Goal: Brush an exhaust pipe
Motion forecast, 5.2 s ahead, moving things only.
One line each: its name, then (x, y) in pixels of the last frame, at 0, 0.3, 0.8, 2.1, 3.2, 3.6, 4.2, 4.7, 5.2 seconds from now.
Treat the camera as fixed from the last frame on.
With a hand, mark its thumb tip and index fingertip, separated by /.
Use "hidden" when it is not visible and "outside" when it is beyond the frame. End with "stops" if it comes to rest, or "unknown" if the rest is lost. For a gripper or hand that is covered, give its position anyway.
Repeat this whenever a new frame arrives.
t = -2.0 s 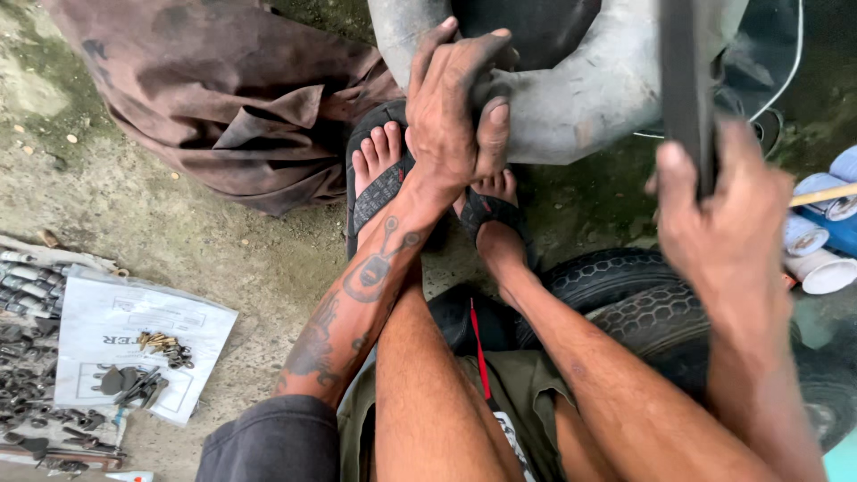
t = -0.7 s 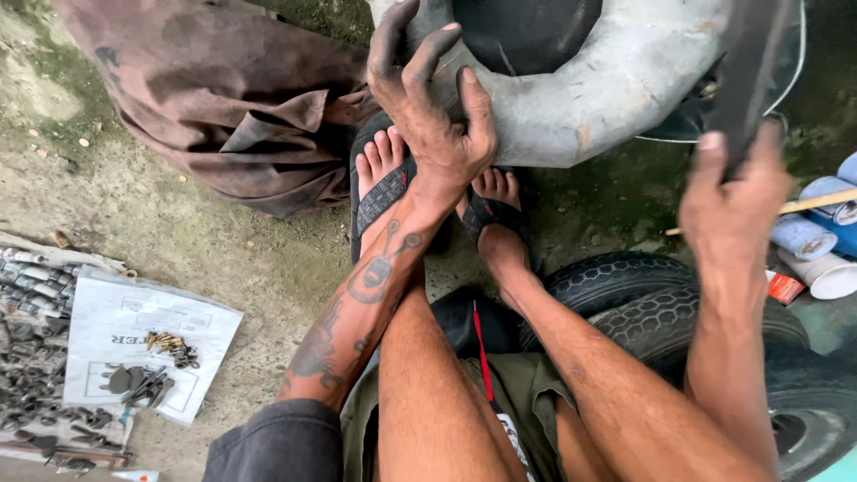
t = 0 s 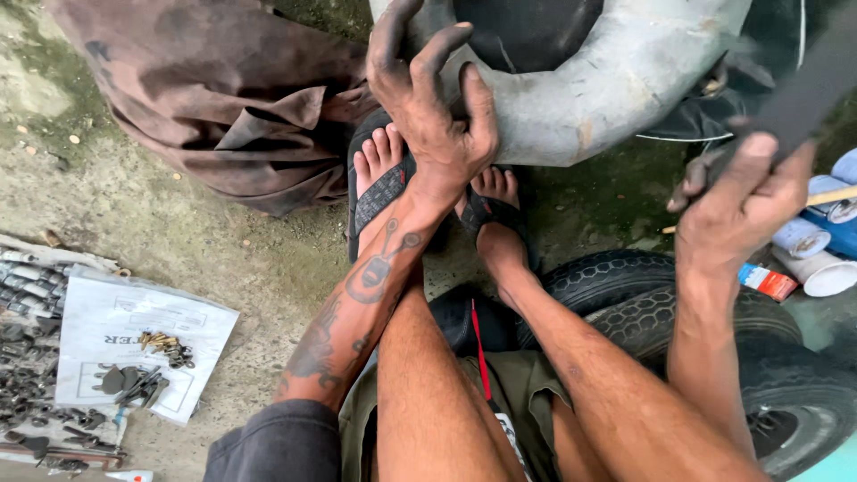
dark wooden wire brush: (790, 107) (785, 122) (606, 115) (727, 68) (740, 62) (590, 147) (624, 128) (754, 50) (683, 90)
left hand: (469, 68)/(464, 30) (494, 79)/(500, 32) (484, 80)/(492, 49) (488, 91)/(480, 39) (492, 85)/(491, 34) (491, 80)/(495, 43) (491, 78)/(499, 53) (495, 74)/(503, 49) (490, 71)/(503, 48)
right hand: (760, 138)/(739, 134) (736, 155)/(742, 135) (615, 178)/(649, 118) (697, 114)/(778, 63) (712, 94)/(794, 35) (577, 204)/(626, 168) (587, 199)/(639, 162) (732, 73)/(800, 29) (653, 155)/(716, 109)

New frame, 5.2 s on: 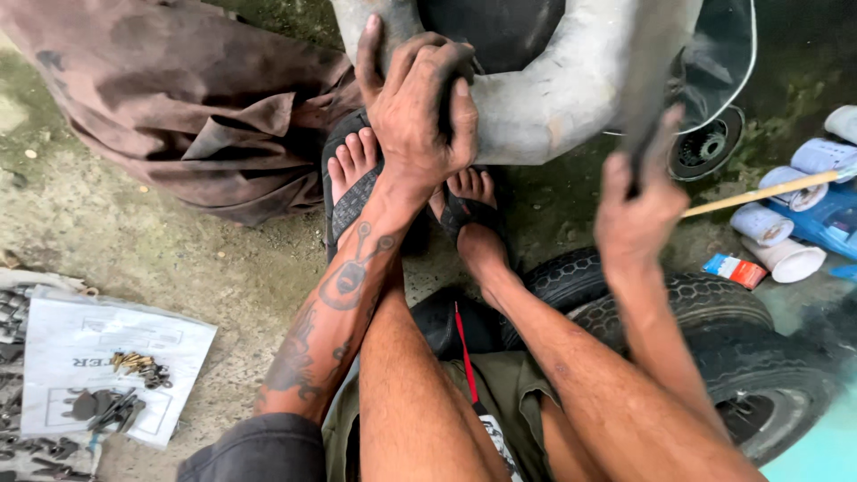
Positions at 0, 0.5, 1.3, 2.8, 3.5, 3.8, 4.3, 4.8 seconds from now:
dark wooden wire brush: (645, 94) (567, 134) (551, 128) (524, 123) (562, 140) (690, 61) (676, 79) (702, 69)
left hand: (458, 80)/(469, 57) (454, 78)/(469, 61) (452, 79)/(465, 57) (451, 83)/(464, 57) (451, 80)/(465, 62) (449, 77)/(466, 57) (462, 74)/(472, 41) (559, 87)/(542, 67)
right hand: (620, 157)/(677, 110) (559, 187)/(604, 147) (539, 197)/(582, 158) (523, 193)/(564, 149) (561, 197)/(603, 154) (665, 96)/(730, 51) (644, 131)/(705, 84) (672, 100)/(743, 54)

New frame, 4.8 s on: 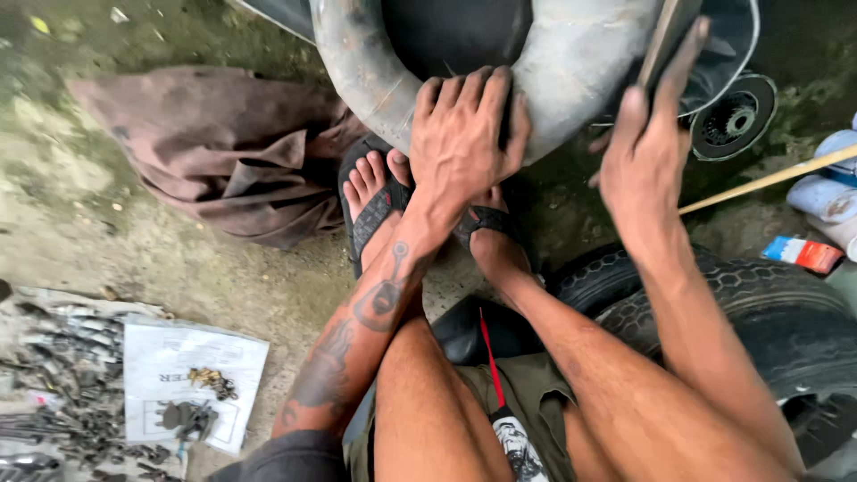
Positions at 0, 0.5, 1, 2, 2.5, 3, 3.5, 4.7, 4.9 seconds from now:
dark wooden wire brush: (662, 54) outside (685, 14) (655, 104) (631, 146) (700, 124) (760, 35) (746, 16) (699, 99)
left hand: (521, 94)/(504, 78) (508, 105)/(502, 82) (531, 137)/(498, 118) (531, 136)/(500, 108) (525, 132)/(500, 106) (534, 135)/(507, 113) (532, 135)/(506, 115) (531, 138)/(500, 132) (533, 136)/(506, 129)
right hand: (638, 88)/(701, 32) (623, 78)/(689, 6) (609, 101)/(674, 21) (602, 184)/(652, 112) (593, 226)/(641, 164) (628, 197)/(680, 124) (691, 117)/(749, 40) (669, 106)/(740, 28) (641, 174)/(696, 106)

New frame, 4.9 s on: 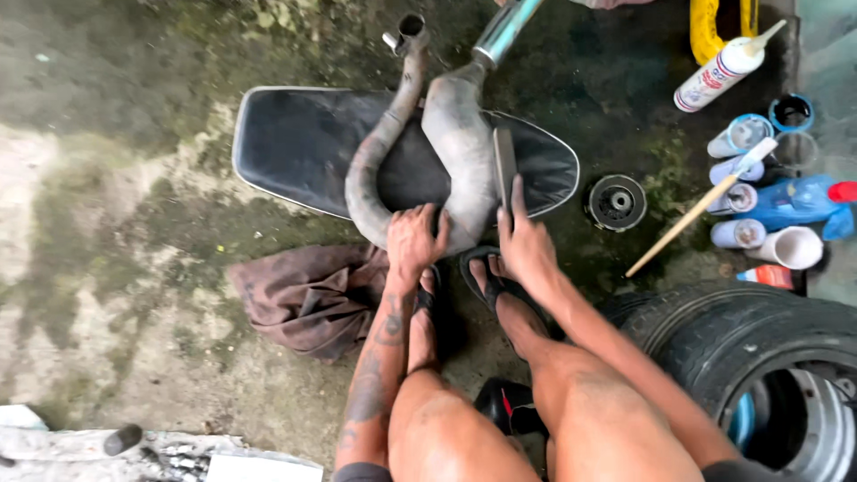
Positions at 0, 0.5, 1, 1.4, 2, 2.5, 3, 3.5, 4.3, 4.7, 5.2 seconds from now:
dark wooden wire brush: (506, 174) (503, 146) (503, 141) (499, 197) (492, 203) (505, 160) (511, 146) (507, 137) (507, 145) (505, 141) (508, 185)
right hand: (500, 213)/(513, 179) (494, 182)/(510, 148) (488, 186)/(501, 150) (499, 241)/(509, 204) (494, 248)/(503, 212) (490, 203)/(504, 168) (507, 174)/(517, 158) (492, 173)/(506, 146) (489, 183)/(505, 151) (486, 185)/(503, 150) (504, 225)/(519, 196)

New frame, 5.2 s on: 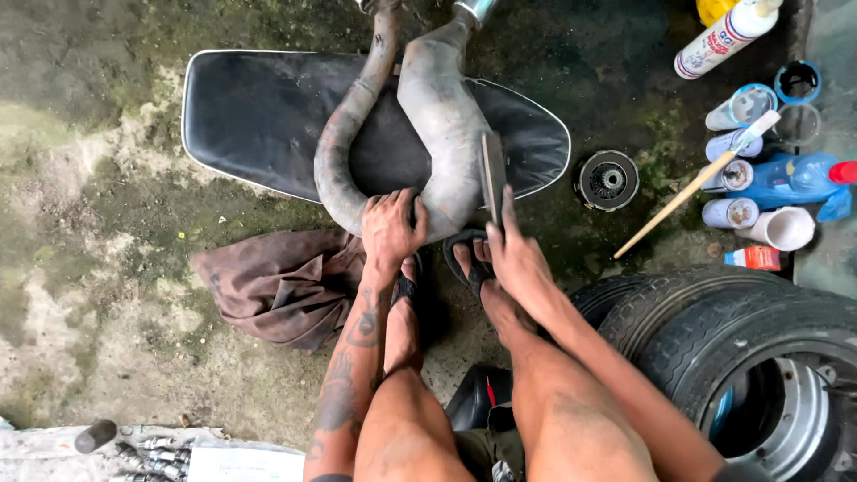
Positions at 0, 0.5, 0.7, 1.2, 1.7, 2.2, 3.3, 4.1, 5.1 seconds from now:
dark wooden wire brush: (494, 179) (497, 186) (494, 150) (484, 191) (494, 144) (501, 146) (498, 121) (500, 117) (482, 151)
right hand: (490, 226)/(506, 191) (486, 221)/(502, 181) (479, 197)/(498, 159) (483, 236)/(495, 200) (480, 193)/(494, 156) (487, 189)/(506, 152) (477, 167)/(498, 131) (474, 156)/(495, 126) (469, 195)/(484, 153)

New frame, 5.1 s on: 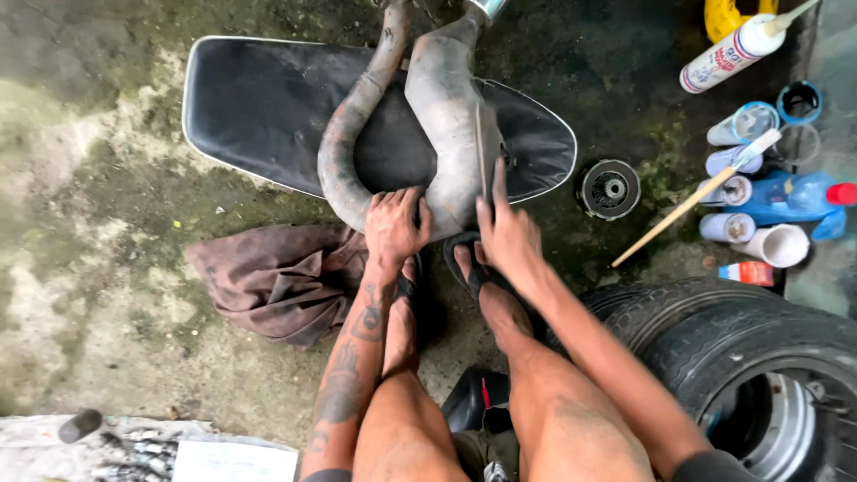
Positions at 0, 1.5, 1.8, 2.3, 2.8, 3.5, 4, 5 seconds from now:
dark wooden wire brush: (489, 158) (506, 113) (499, 185) (509, 178) (514, 132) (491, 169) (489, 125) (497, 137)
right hand: (474, 202)/(491, 160) (488, 153)/(506, 118) (481, 232)/(500, 193) (487, 225)/(508, 185) (493, 172)/(509, 145) (470, 221)/(492, 174) (468, 178)/(483, 132) (484, 190)/(500, 143)

